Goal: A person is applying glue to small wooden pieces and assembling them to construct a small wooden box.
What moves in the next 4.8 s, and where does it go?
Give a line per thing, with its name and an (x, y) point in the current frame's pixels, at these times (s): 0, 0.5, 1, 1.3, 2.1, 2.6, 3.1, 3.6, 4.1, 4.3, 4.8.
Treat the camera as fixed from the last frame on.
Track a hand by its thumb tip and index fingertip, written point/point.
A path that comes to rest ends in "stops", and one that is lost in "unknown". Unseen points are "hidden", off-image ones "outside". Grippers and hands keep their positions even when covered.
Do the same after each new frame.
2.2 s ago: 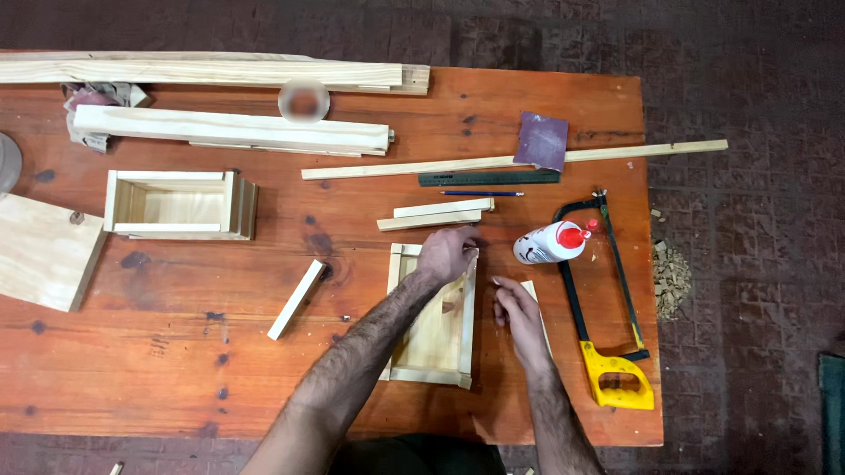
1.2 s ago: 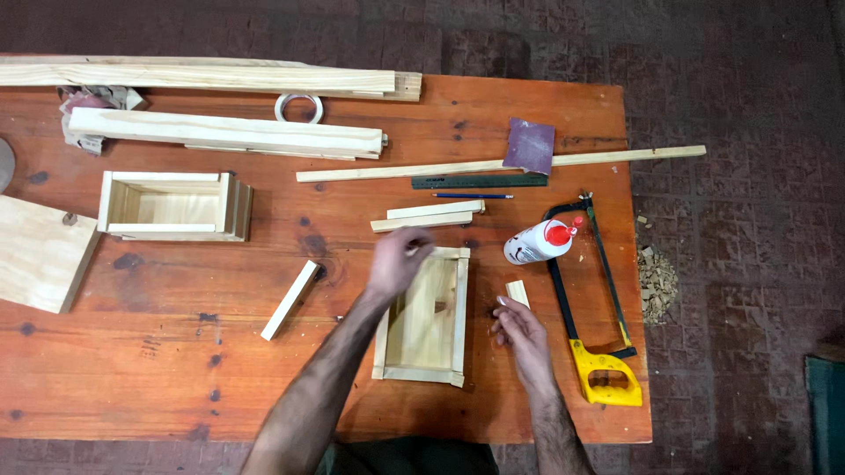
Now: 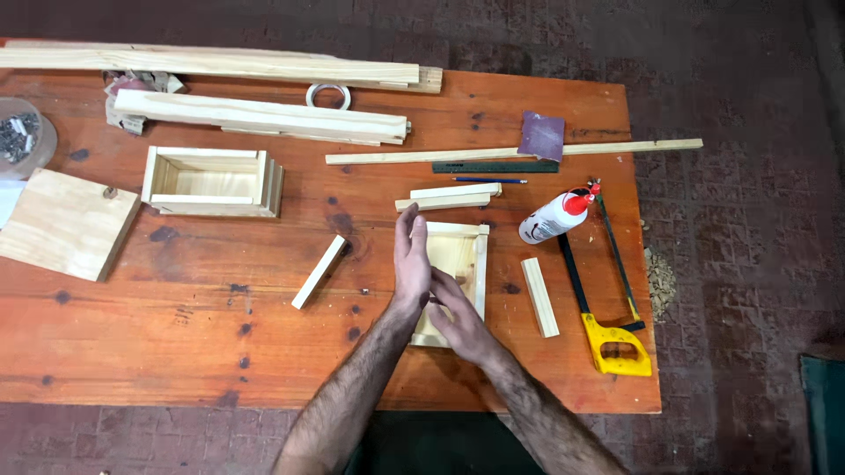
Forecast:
left hand: (421, 219)/(414, 204) (422, 222)/(410, 195) (394, 214)/(375, 194) (358, 236)/(363, 205) (320, 219)/(322, 190) (411, 265)/(404, 229) (419, 196)/(415, 182) (378, 209)/(377, 223) (324, 262)/(323, 265) (345, 250)/(342, 249) (341, 297)/(338, 289)
right hand: (429, 303)/(417, 270) (432, 268)/(424, 226) (415, 249)/(396, 213) (398, 209)/(381, 185) (333, 263)/(329, 211) (449, 174)/(420, 146) (497, 230)/(489, 216) (518, 255)/(516, 252) (515, 269)/(512, 269) (510, 264)/(507, 250) (535, 290)/(541, 279)

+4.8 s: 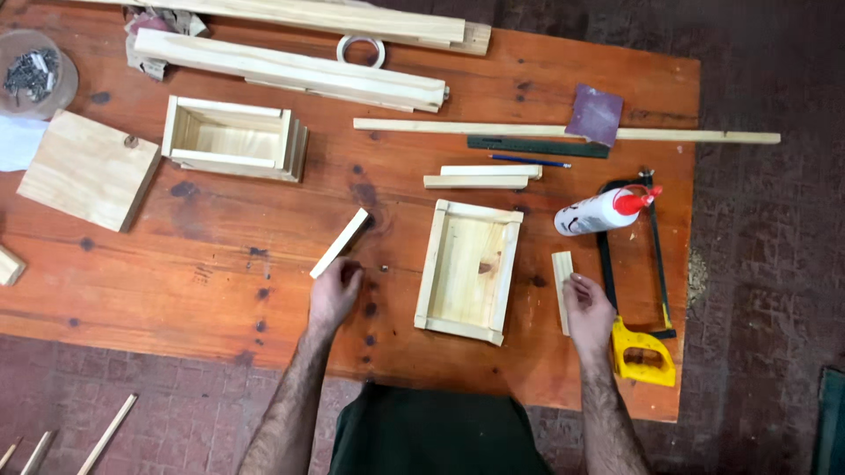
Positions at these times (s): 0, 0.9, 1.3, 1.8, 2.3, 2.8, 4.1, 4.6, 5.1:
white glue bottle with red cap: (599, 212) (599, 212) (599, 212) (599, 212) (599, 212) (599, 212) (632, 248) (574, 331) (477, 364)
small wooden cube: (420, 322) (420, 322) (420, 322) (422, 318) (392, 293) (396, 274) hidden hidden (395, 276)
small wooden cube: (496, 338) (496, 338) (496, 338) (497, 337) (532, 322) (528, 308) stops
left hand: (360, 273)/(357, 263) (407, 260)/(403, 248) (410, 261)/(415, 260) (423, 323)/(421, 300) (395, 301)/(393, 288) (392, 282)/(395, 270) (439, 233)/(445, 237) (413, 271)/(413, 265) (411, 303)/(419, 293)
right hand: (563, 286)/(571, 275) (573, 314)/(584, 298) (523, 281)/(521, 266) (500, 350)/(500, 329) (528, 327)/(535, 317) (530, 323)/(530, 308) (593, 247)/(619, 229) (562, 334)/(579, 305) (466, 387)/(485, 345)

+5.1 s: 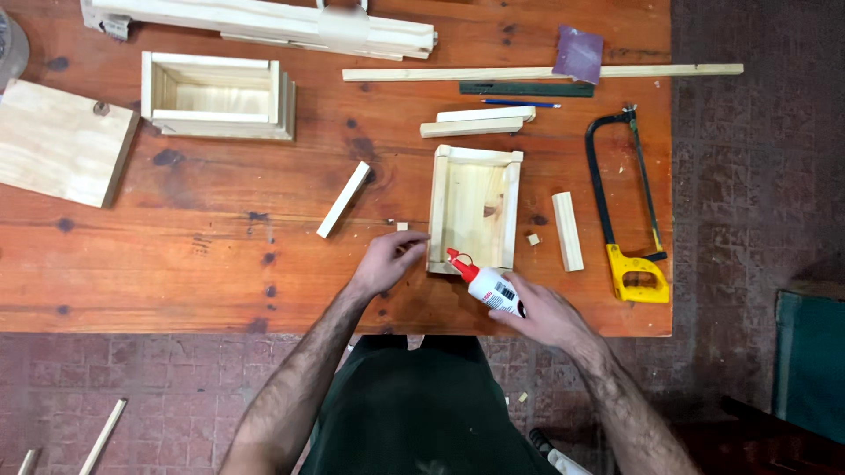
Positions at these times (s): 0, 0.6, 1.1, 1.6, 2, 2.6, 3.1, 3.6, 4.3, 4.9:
white glue bottle with red cap: (499, 293) (484, 286) (486, 282) (486, 282) (484, 280) (488, 281) (492, 284) (509, 287) (570, 291) (565, 285)
left hand: (424, 248)/(430, 237) (439, 257)/(449, 241) (441, 252)/(454, 238) (445, 250)/(455, 237) (442, 249)/(452, 237) (444, 245)/(454, 234) (438, 247)/(448, 232) (464, 262)/(473, 239) (531, 257)/(538, 244) (519, 254)/(524, 240)
right hand: (491, 316)/(502, 277) (485, 310)/(491, 271) (489, 307)/(495, 271) (489, 303)/(496, 272) (488, 301)/(495, 273) (490, 305)/(498, 275) (497, 309)/(496, 273) (512, 314)/(514, 274) (573, 317)/(572, 279) (571, 307)/(568, 274)

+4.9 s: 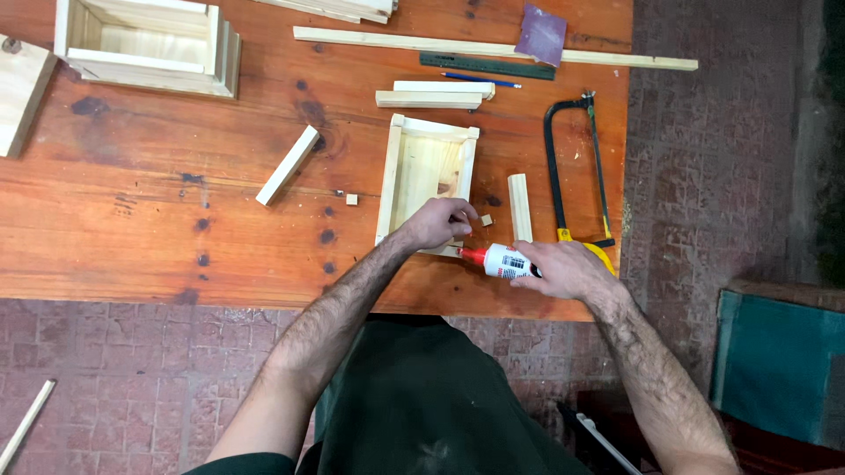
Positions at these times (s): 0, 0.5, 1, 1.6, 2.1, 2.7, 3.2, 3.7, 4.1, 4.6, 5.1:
white glue bottle with red cap: (511, 263) (512, 262) (515, 261) (520, 262) (522, 263) (525, 249) (524, 245) (533, 222) (531, 207) (544, 119) (537, 104)
left hand: (470, 232)/(475, 218) (468, 233)/(474, 219) (469, 232)/(475, 218) (478, 232)/(484, 218) (484, 220)/(492, 206) (482, 208)/(488, 201) (481, 201)/(484, 190) (496, 179)/(494, 173) (500, 157)/(497, 152) (400, 109)/(397, 99) (347, 195)/(347, 175)
right hand: (516, 285)/(516, 253) (520, 285)/(518, 254) (521, 285)/(518, 250) (523, 287)/(517, 246) (519, 291)/(516, 243) (515, 272)/(515, 230) (516, 270)/(518, 228) (519, 252)/(528, 208) (509, 234)/(522, 197) (508, 128)/(536, 101) (502, 115)/(539, 87)

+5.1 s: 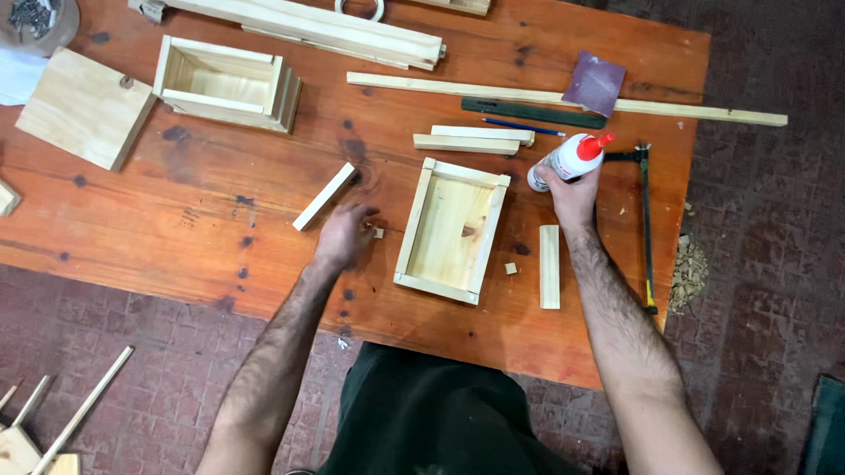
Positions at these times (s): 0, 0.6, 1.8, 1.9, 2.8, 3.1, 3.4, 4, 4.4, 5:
small wooden cube: (379, 234) (382, 243) (396, 279) stops
small wooden cube: (511, 268) (506, 271) (469, 301) stops
left hand: (373, 229)/(376, 210) (377, 250)/(383, 238) (393, 283)/(398, 270) stops
right hand: (534, 166)/(576, 140) (508, 280)/(502, 262) (470, 308)/(472, 294) (469, 307)/(471, 294) (468, 312)/(472, 290) (471, 309)/(473, 292) (470, 308)/(475, 292) (470, 311)/(473, 293) (468, 313)/(478, 289) (467, 309)/(471, 294)

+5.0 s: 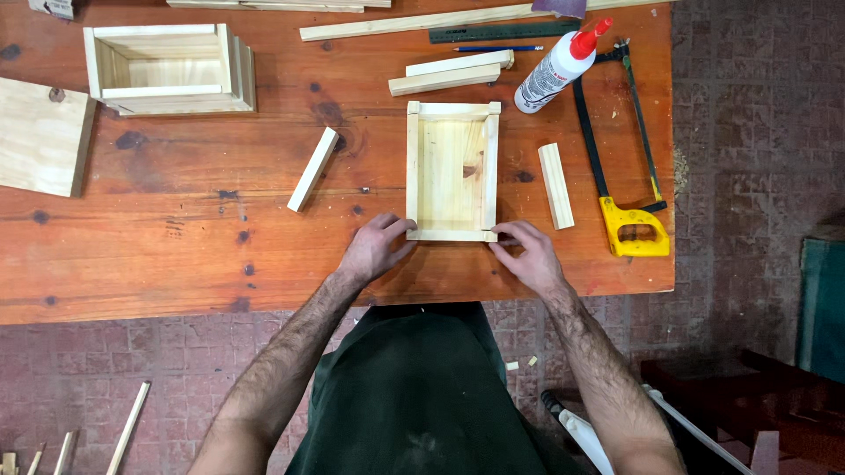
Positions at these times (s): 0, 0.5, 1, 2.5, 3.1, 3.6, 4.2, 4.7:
right hand: (491, 247)/(492, 231) (491, 246)/(492, 227) (492, 246)/(500, 227) (492, 238)/(499, 234) (484, 231)/(487, 237) (485, 231)/(488, 237) (495, 223)/(496, 236) (491, 237)/(497, 235)

